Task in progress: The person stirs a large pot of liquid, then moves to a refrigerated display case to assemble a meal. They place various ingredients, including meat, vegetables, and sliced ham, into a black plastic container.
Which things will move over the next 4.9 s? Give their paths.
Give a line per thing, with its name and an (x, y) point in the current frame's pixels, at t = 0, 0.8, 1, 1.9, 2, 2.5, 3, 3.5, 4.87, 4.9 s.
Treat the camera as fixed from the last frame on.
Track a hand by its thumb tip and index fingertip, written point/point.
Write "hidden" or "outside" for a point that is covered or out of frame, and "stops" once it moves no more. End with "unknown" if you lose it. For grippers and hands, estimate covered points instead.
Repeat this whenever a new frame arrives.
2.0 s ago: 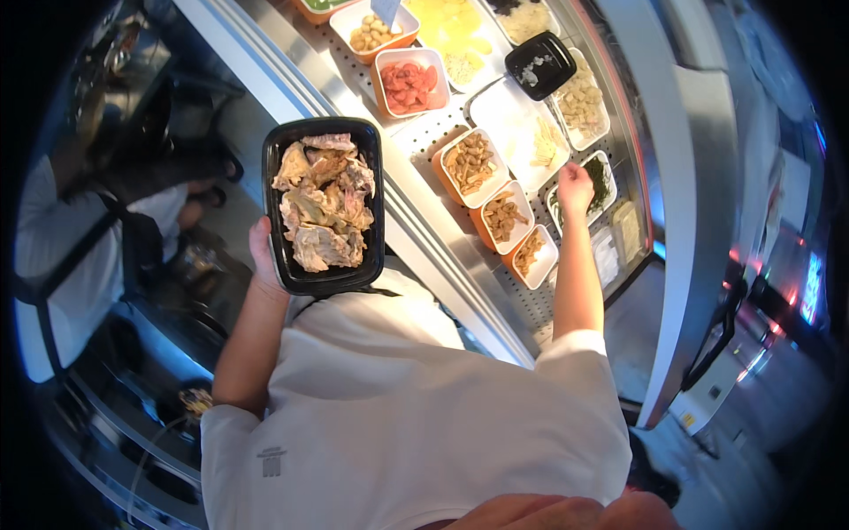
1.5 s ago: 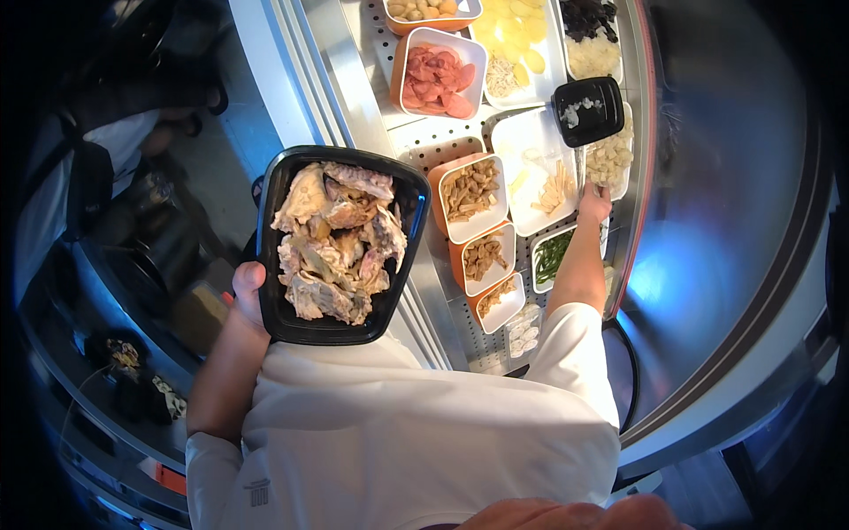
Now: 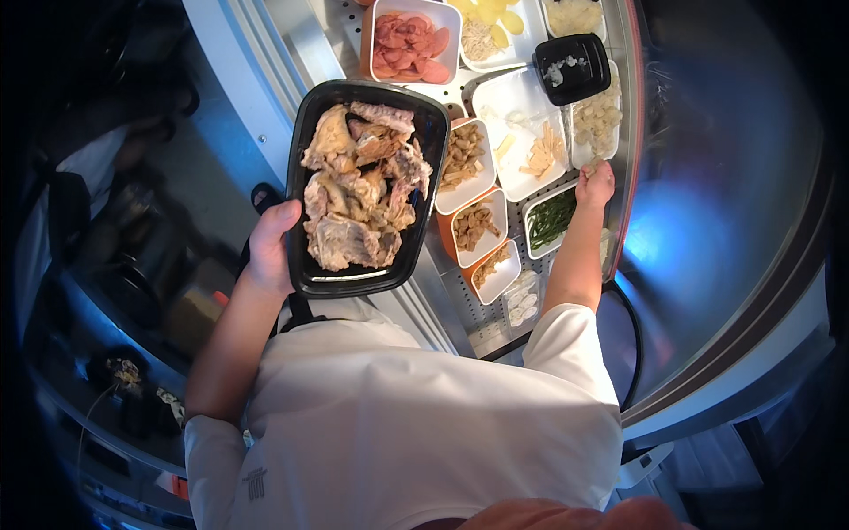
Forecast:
black plastic container of meat pieces: (365, 188) (372, 202) (371, 205) (353, 196) (343, 195) (356, 180) (356, 181) (362, 181) (332, 136) (332, 136)
handful of pale tofu cubes: (593, 162) (449, 261) (405, 270) (363, 207) (353, 204) (371, 197) (370, 191) hidden (344, 144) (345, 144)
small handful of pale tofu cubes: hidden hidden hidden hidden (586, 141) (589, 135) (586, 140) (349, 231) (302, 186) (302, 186)
left hand: (284, 204)/(347, 178) (314, 191)/(379, 177) (309, 192)/(379, 180) (272, 195)/(334, 168) (264, 201)/(322, 170) (277, 208)/(340, 172) (286, 202)/(342, 165) (290, 208)/(346, 172) (251, 188)/(294, 134) (250, 187)/(295, 135)
right hand: (600, 161)/(603, 160) (414, 274)/(449, 221) (384, 291)/(417, 237) (568, 150)/(574, 150) (571, 147)/(580, 149) (577, 130)/(584, 136) (576, 137)/(585, 134) (351, 249)/(347, 183) outside outside

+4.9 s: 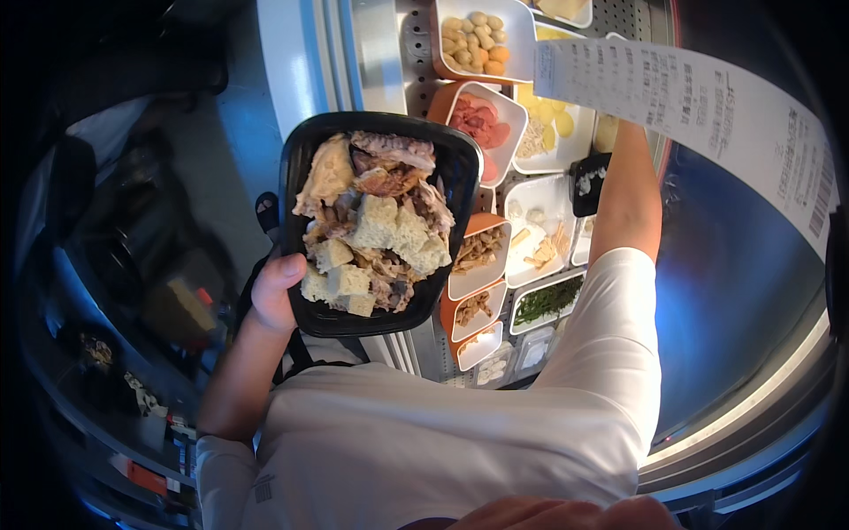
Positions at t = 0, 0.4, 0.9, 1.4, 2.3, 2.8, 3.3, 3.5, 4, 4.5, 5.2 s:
black plastic container of meat pieces: (378, 223) (375, 213) (391, 215) (393, 213) (390, 248) (395, 225) (361, 294) (384, 394) hidden hidden hidden
handful of pale tofu cubes: (391, 238) (391, 227) (407, 225) (405, 221) (398, 254) (401, 227) (372, 294) (423, 422) hidden hidden hidden
small handful of pale tofu cubes: (344, 276) (343, 266) (358, 264) (355, 251) (347, 290) (349, 264) (300, 344) (286, 440) hidden hidden hidden
handful of black wood ear mushrooms: hidden (640, 102) (657, 123) (467, 301) (398, 313) (394, 319) (378, 388) (421, 528) hidden hidden hidden
left hand: (288, 262)/(336, 202) (275, 241)/(333, 195) (293, 230)/(358, 198) (339, 219)/(386, 173) (309, 220)/(395, 204) (313, 200)/(389, 189) (225, 252)/(371, 237) (53, 402)/(396, 357) (202, 195)/(224, 164) (182, 191)/(194, 185) (179, 190)/(187, 196)
right hand: (627, 65)/(640, 63) (638, 91)/(649, 96) (658, 117)/(660, 123) (502, 275)/(518, 266) (473, 250)/(480, 237) (428, 295)/(459, 258) (438, 360)/(436, 361) (483, 427)/(497, 458) unknown

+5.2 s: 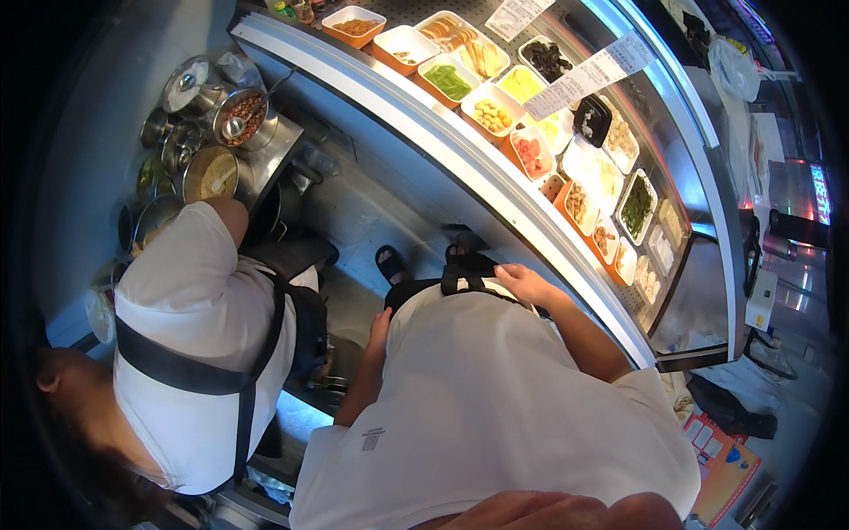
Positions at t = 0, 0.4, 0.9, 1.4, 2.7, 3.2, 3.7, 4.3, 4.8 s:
empty black plastic container: hidden hidden (312, 493) (312, 493) (318, 493) (307, 481) (314, 486) (332, 505) (395, 472)
left hand: (388, 306)/(391, 311) (390, 311)/(390, 317) (386, 373)/(383, 373) (349, 439)/(345, 437) (329, 495)/(324, 495) (325, 482)/(326, 479) (324, 491)/(321, 490) (348, 519)/(347, 522) (429, 482)/(425, 485)
right hand: (498, 272)/(497, 273) (488, 276)/(492, 271) (470, 284)/(468, 275) (429, 307)/(433, 294) (414, 334)/(411, 325) (469, 289)/(473, 285) (443, 327)/(445, 318) (480, 303)/(482, 296) (454, 297)/(449, 295)

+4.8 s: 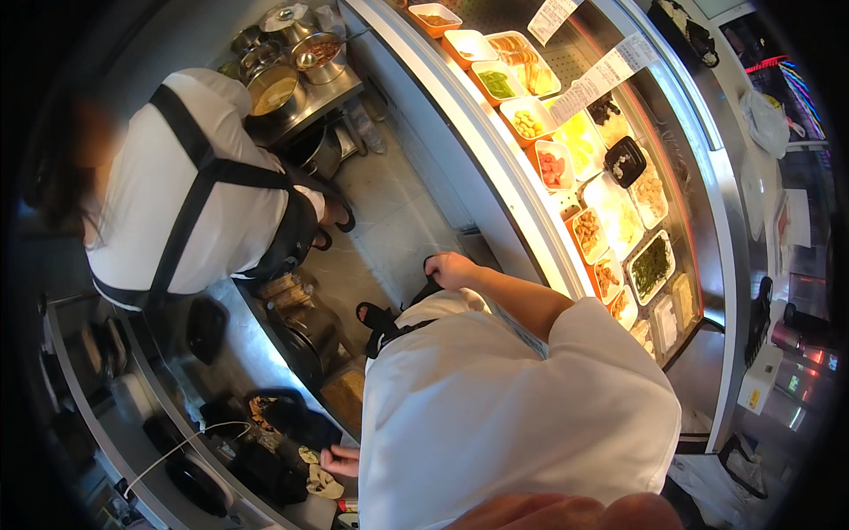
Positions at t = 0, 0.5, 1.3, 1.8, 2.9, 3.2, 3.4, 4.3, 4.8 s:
empty black plastic container: (302, 424) (381, 260) (381, 196) (430, 147) (442, 107) (439, 130) (417, 148) (417, 144) (416, 134)
yellow tofu skin sheet: hidden (536, 77) (536, 77) (543, 83) (429, 112) (420, 155) (419, 170) (427, 172) (434, 182)
left hand: (328, 446)/(324, 448) (395, 320)/(394, 308) (363, 203)/(348, 186) (406, 137)/(394, 129) (414, 123)/(427, 122) (411, 156)/(422, 146) (395, 169)/(404, 158) (405, 167)/(406, 162) (393, 159)/(406, 162)
right hand: (434, 276)/(431, 274) (412, 263)/(408, 238) (509, 88)/(512, 90) (539, 86)/(546, 91) (438, 112)/(446, 99) (430, 158)/(437, 154) (442, 154)/(432, 163) (447, 147)/(440, 150) (447, 151)/(444, 147)

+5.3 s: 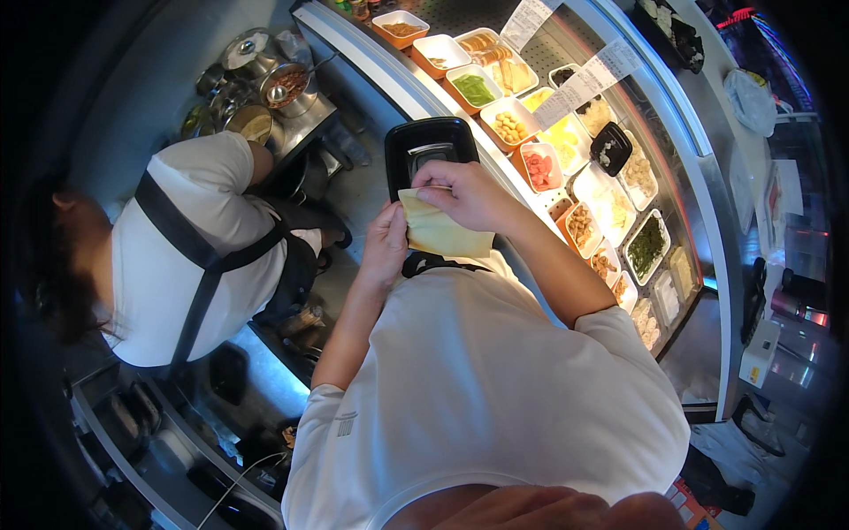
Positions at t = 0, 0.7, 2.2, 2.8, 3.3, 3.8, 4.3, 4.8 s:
empty black plastic container: (434, 175) (420, 182) (458, 206) (467, 217) (490, 207) (469, 203) (394, 205) (452, 174)
yellow tofu skin sheet: (444, 228) (413, 224) (457, 202) (456, 226) (459, 233) (457, 220) (402, 207) (453, 159)
torn piece of tofu skin: hidden hidden hidden hidden hidden (489, 159) (496, 131) (513, 75)
left hand: (403, 208)/(421, 209) (386, 211)/(410, 209) (423, 217)/(441, 218) (450, 220)/(457, 222) (459, 208)/(469, 209) (438, 209)/(441, 221) (388, 234)/(384, 235) (451, 203)/(437, 197)
right hand: (424, 195)/(423, 190) (421, 227)/(421, 208) (495, 139)/(482, 134) (466, 189)/(466, 182) (466, 197)/(446, 192) (479, 120)/(479, 120) (508, 108)/(509, 110) (532, 71)/(539, 71)

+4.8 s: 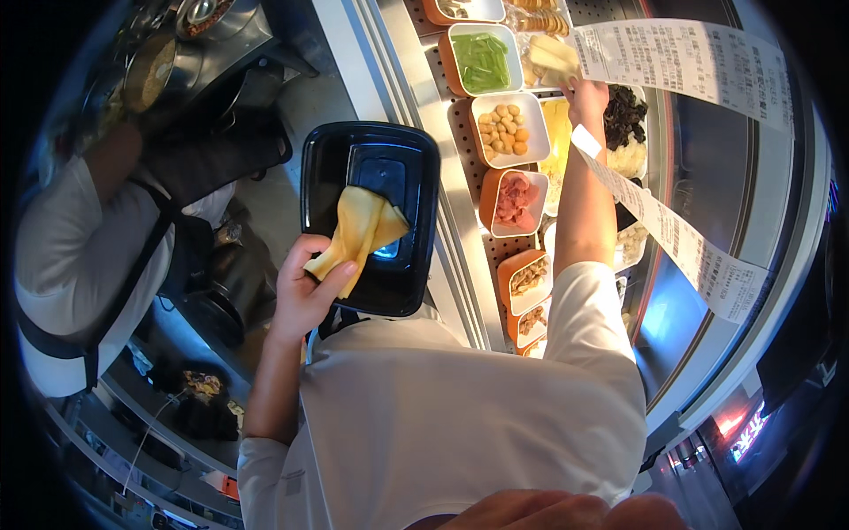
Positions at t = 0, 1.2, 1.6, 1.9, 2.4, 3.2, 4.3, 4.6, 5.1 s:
empty black plastic container: (370, 219) (345, 250) (336, 244) (325, 246) (327, 246) (329, 242) (359, 231) (370, 224) (380, 223)
yellow tofu skin sheet: (359, 235) (342, 269) (332, 262) (322, 264) (324, 264) (328, 261) (354, 249) (365, 242) (375, 238)
left hand: (351, 268)/(334, 254) (336, 295)/(321, 282) (327, 287)/(313, 274) (316, 287)/(304, 277) (318, 285)/(306, 276) (321, 282)/(310, 272) (344, 272)/(334, 265) (356, 267)/(345, 259) (364, 263)/(353, 255)
right hand: (581, 67)/(590, 70) (506, 136)/(497, 120) (507, 141)/(497, 123) (505, 141)/(498, 125) (504, 143)/(499, 126) (498, 146)/(497, 126) (493, 135)/(490, 121) (499, 145)/(490, 134) (493, 136)/(487, 130)

